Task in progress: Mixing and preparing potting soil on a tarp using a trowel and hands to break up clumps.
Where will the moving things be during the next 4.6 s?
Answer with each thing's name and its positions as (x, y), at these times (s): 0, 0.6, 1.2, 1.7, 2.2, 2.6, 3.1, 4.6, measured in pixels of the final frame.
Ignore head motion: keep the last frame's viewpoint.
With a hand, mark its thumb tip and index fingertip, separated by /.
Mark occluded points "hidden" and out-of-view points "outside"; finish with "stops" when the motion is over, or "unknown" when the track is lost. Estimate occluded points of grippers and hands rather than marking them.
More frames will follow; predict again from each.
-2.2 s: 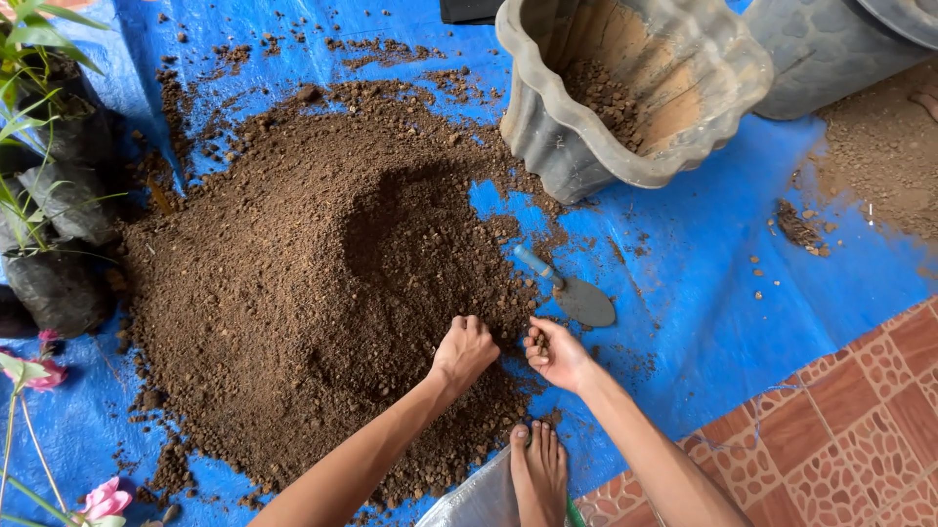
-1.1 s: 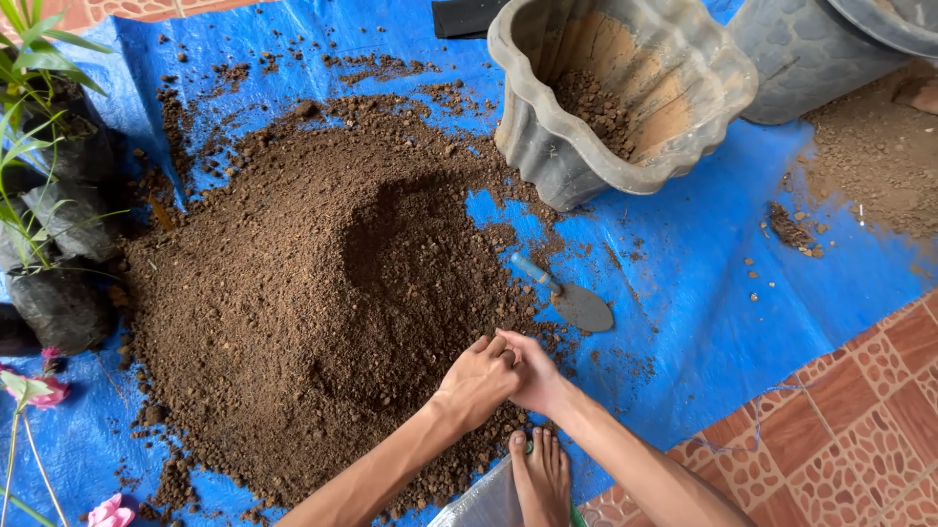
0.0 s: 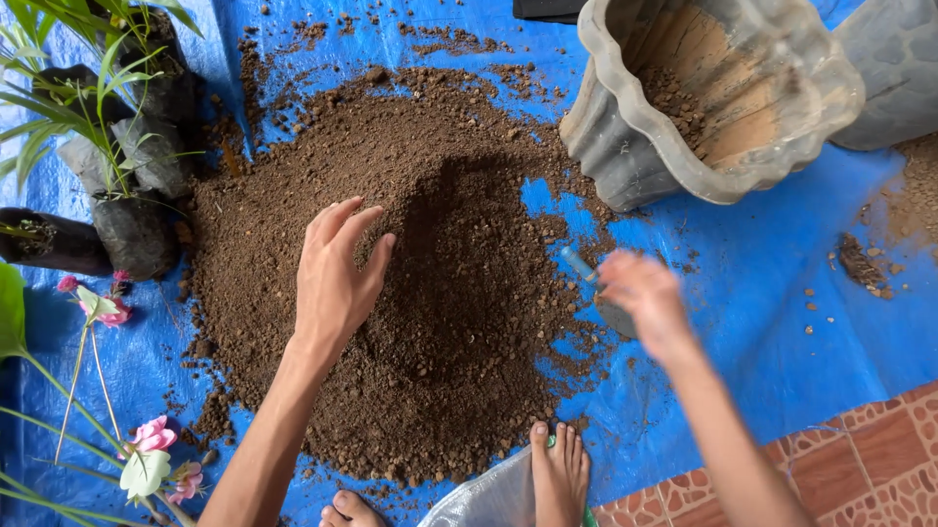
handful of soil clumps: hidden hidden hidden (554, 267) (555, 332) (533, 325) (552, 320) hidden
left hand: (388, 236)/(379, 210) (378, 248)/(369, 220) (340, 266)/(328, 240) (335, 264)/(321, 237) (349, 258)/(335, 228) (343, 271)/(322, 229) (350, 276)/(315, 239) (187, 366)/(167, 361)
right hand: (619, 258)/(609, 257) (564, 305)/(554, 296) (515, 239)/(514, 227) (564, 233)/(545, 248) (562, 307)/(551, 319) (534, 304)/(528, 309) (556, 304)/(545, 303) (495, 332)/(493, 305)

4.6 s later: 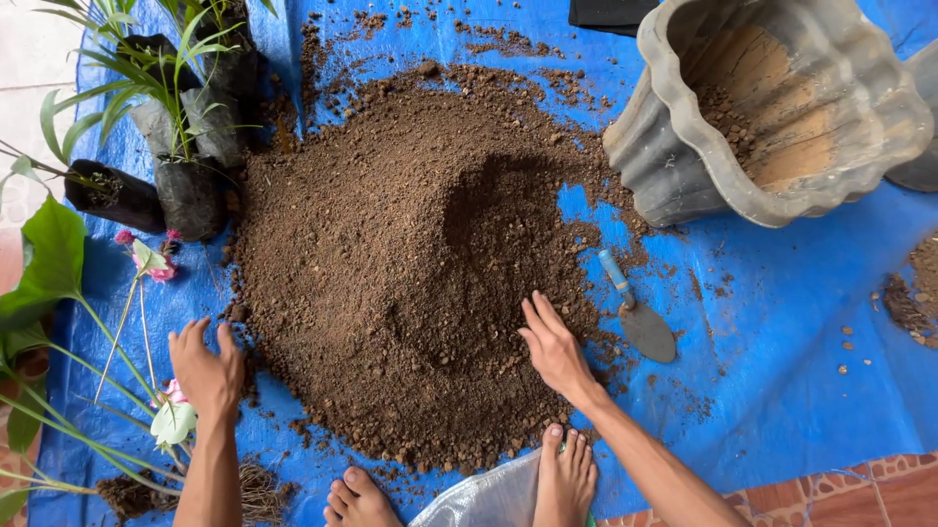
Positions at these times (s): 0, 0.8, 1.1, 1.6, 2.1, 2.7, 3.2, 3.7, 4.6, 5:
handful of soil clumps: hidden hidden hidden (526, 363) (542, 358) (565, 350) (546, 358) hidden hidden hidden
left hand: (226, 326)/(207, 319) (229, 331)/(210, 317) (227, 323)/(206, 307) (235, 324)/(214, 308) (238, 328)/(219, 311) (237, 329)/(218, 312) (237, 332)/(218, 317) (245, 329)/(224, 314) (231, 336)/(227, 320) (249, 275)/(244, 268)
right hand: (522, 328)/(522, 302) (580, 311)/(575, 320) (517, 357)/(521, 348) (509, 365)/(515, 351) (523, 353)/(524, 340) (550, 329)/(561, 342) (542, 343)/(537, 344) (689, 235)/(686, 240) (558, 339)/(550, 326) (561, 335)/(553, 324)

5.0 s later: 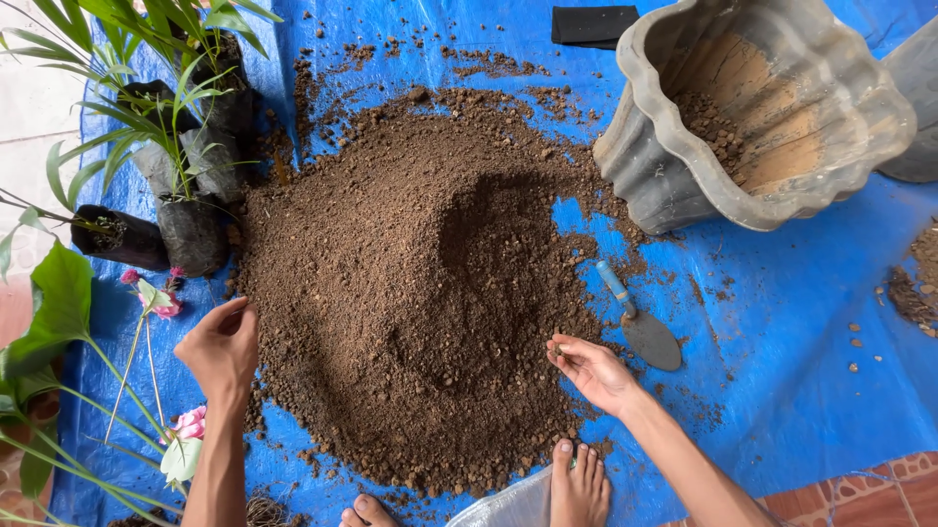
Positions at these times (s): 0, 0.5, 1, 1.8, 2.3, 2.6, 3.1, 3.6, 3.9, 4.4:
left hand: (251, 306)/(246, 299) (295, 288)/(290, 276) (302, 275)/(296, 272) (302, 293)/(282, 269) (300, 337)/(269, 328) (284, 345)/(276, 335) (312, 300)/(309, 302) (385, 308)/(377, 304) (356, 311)/(341, 303) (337, 301)/(337, 284)
right hand: (563, 347)/(554, 336) (557, 341)/(554, 352) (551, 334)/(533, 340) (615, 283)/(595, 269) (540, 364)/(557, 330) (537, 388)/(526, 379) (553, 353)/(528, 356) (513, 428)/(524, 375) (535, 413)/(523, 396) (544, 350)/(549, 325)

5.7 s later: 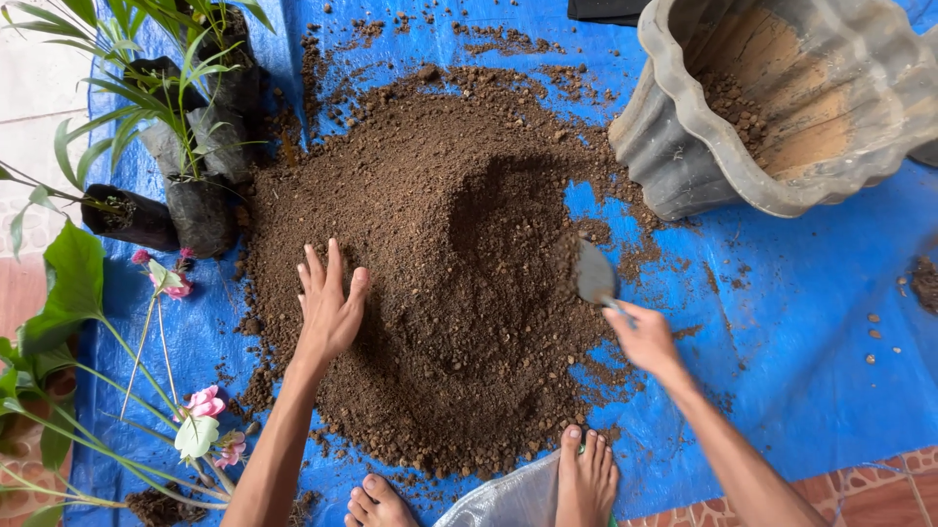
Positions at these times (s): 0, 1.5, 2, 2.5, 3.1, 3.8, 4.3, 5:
garden trowel with blue handle: (599, 284) (524, 256) (640, 266) (543, 215) (547, 241) (493, 157) (437, 267) (555, 241)
left hand: (365, 268)/(334, 244) (368, 256)/(352, 229) (326, 259)/(316, 230) (384, 246)/(365, 216) (437, 277)/(416, 234) (360, 271)/(357, 253) (331, 249)/(346, 255) (285, 304)/(262, 281)
right hand: (609, 314)/(610, 305) (557, 277)/(556, 261) (635, 293)/(638, 298) (569, 261)/(566, 250) (554, 257)/(552, 264) (498, 204)/(507, 209) (486, 299)/(486, 287) (577, 284)/(574, 277)

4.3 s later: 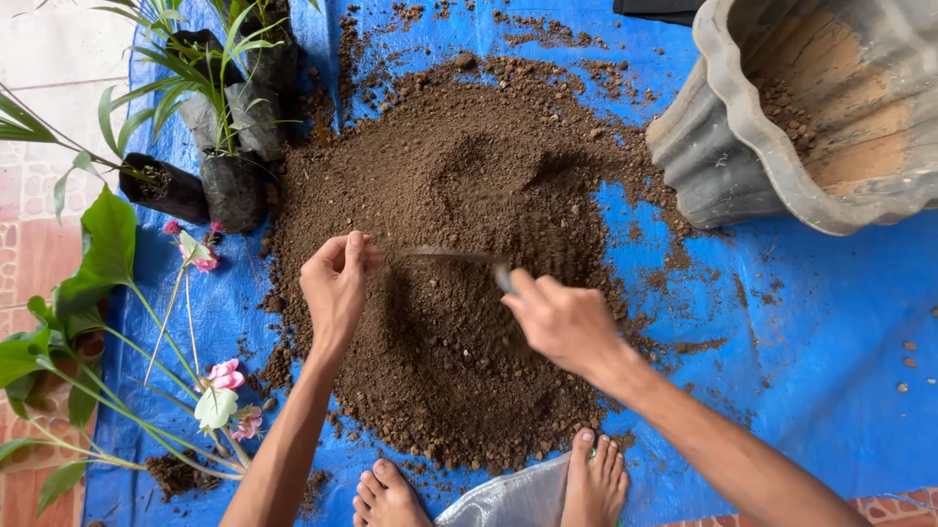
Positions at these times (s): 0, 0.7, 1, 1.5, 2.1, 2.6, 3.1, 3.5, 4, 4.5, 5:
garden trowel with blue handle: (466, 258) (586, 238) (482, 280) (559, 255) (519, 257) (576, 240) (506, 316) (557, 207) (509, 271) (515, 172) (610, 141)
left hand: (359, 232)/(372, 239) (307, 285)/(286, 260) (323, 272)/(325, 260) (342, 247)/(342, 242) (359, 260)/(353, 246) (314, 233)/(331, 266) (361, 221)/(366, 242) (348, 246)/(337, 219) (330, 218)/(348, 255) (309, 231)/(330, 255) (326, 277)/(332, 267)
right hand: (512, 294)/(512, 281) (604, 284)/(601, 276) (513, 323)/(511, 299) (582, 303)/(578, 291) (536, 288)/(537, 279) (596, 282)/(596, 273) (518, 329)/(524, 316) (579, 237)/(575, 246) (539, 300)/(553, 313) (525, 207)/(540, 228) (622, 178)/(635, 189)

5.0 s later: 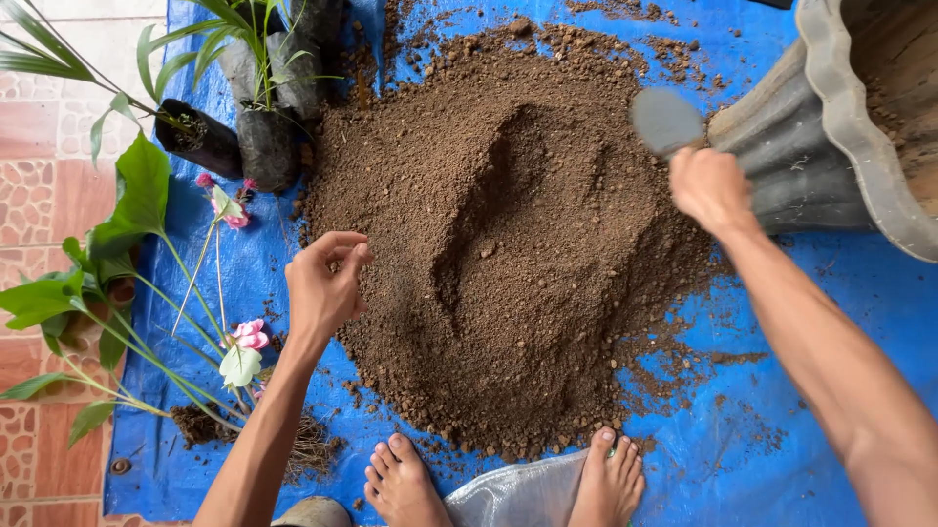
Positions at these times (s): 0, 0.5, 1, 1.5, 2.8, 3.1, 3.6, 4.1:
garden trowel with blue handle: (673, 129) (642, 162) (585, 236) (635, 143) (681, 168) (657, 239) (683, 206) (631, 235)
left hand: (362, 250)/(369, 240) (405, 331)/(377, 367) (400, 445)/(384, 442) (411, 461)/(392, 445) (412, 458)/(392, 442) (411, 452)/(399, 439) (411, 467)/(395, 449) (406, 439)/(394, 430)
right hand: (681, 172)/(692, 184) (677, 208)/(680, 211) (628, 252)/(629, 266) (639, 185)/(640, 204) (702, 209)/(694, 229) (672, 274)/(661, 305) (699, 248)/(679, 255) (647, 269)/(637, 295)

